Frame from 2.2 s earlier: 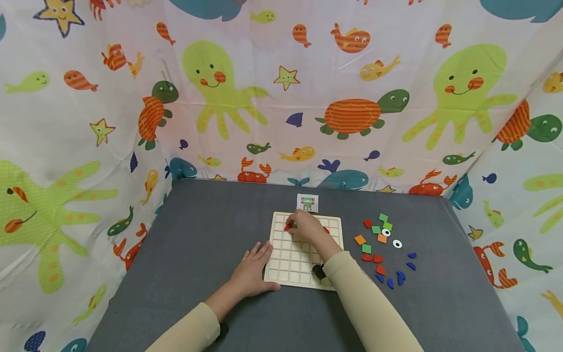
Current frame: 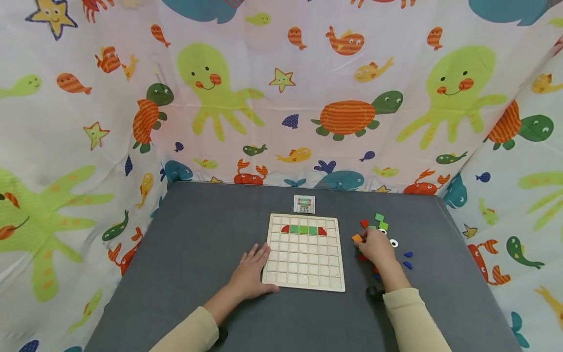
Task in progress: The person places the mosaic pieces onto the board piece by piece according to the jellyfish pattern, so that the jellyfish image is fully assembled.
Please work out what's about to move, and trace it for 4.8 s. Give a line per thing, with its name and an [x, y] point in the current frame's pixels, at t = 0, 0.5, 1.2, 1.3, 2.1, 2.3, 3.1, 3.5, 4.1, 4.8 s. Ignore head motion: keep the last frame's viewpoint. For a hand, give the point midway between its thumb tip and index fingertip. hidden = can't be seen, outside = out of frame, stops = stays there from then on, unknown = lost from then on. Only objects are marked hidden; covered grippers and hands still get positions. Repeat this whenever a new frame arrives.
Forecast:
orange square tile: [357, 239] [356, 236] [330, 237] [327, 239] [322, 239] stops
right hand: [360, 240] [358, 237] [332, 238] [329, 239] [323, 240] [324, 240] [358, 240] [364, 233] [365, 224] [361, 223]

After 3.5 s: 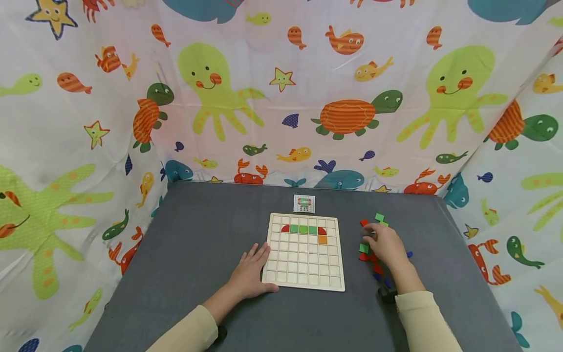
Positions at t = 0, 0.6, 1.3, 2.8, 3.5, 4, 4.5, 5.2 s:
red quarter-circle tile: [364, 223] [364, 223] [361, 223] [324, 247] stops
right hand: [364, 232] [365, 224] [361, 223] [324, 248] [325, 246] [346, 238] [362, 231] [371, 228]

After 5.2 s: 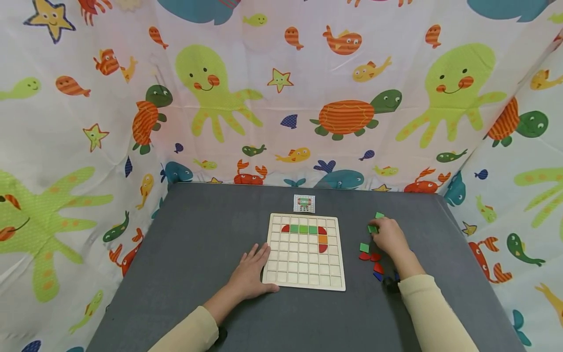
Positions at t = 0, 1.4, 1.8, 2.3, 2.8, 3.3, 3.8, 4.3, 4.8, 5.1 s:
green square tile: [372, 229] [333, 234] [321, 238] [314, 246] stops
right hand: [371, 228] [334, 233] [321, 239] [315, 245] [314, 248] [331, 234] [360, 224] [383, 221] stops

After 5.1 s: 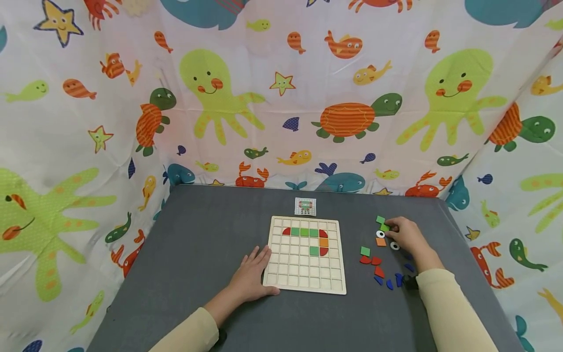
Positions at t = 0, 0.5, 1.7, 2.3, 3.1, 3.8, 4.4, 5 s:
lime green square tile: [384, 228] [386, 227] [338, 234] [314, 243] [305, 250] stops
right hand: [385, 227] [386, 228] [339, 235] [316, 244] [306, 251] [310, 244] [344, 227] [377, 217]

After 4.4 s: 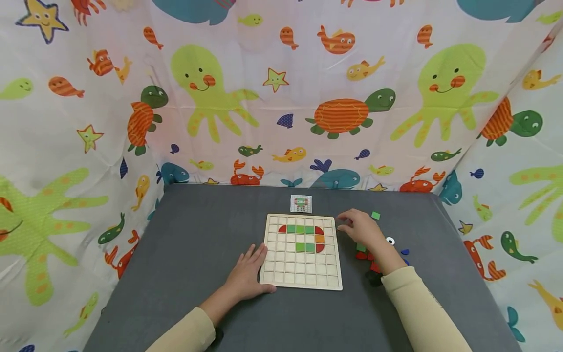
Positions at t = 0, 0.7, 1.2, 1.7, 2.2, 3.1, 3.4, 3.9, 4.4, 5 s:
green square tile: [376, 215] [376, 215] [373, 216] [358, 219] [338, 229] [300, 241] [294, 243] stops
right hand: [339, 223] [372, 213] [372, 216] [359, 218] [338, 229] [301, 241] [293, 244] [290, 247] [293, 243] [327, 245]

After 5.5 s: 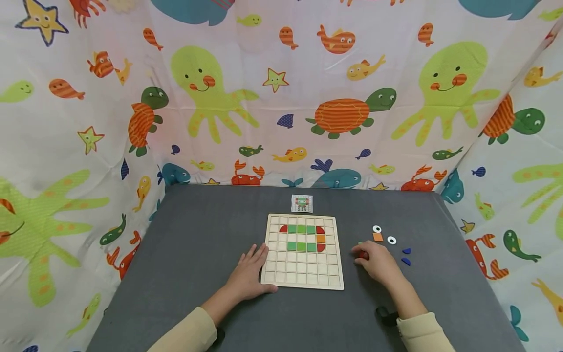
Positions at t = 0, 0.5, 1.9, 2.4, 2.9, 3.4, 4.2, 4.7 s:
red quarter-circle tile: [361, 255] [360, 255] [314, 240] [298, 240] [288, 242] [282, 244] stops
right hand: [354, 255] [361, 255] [316, 243] [300, 243] [290, 243] [285, 245] [285, 245] [290, 241]

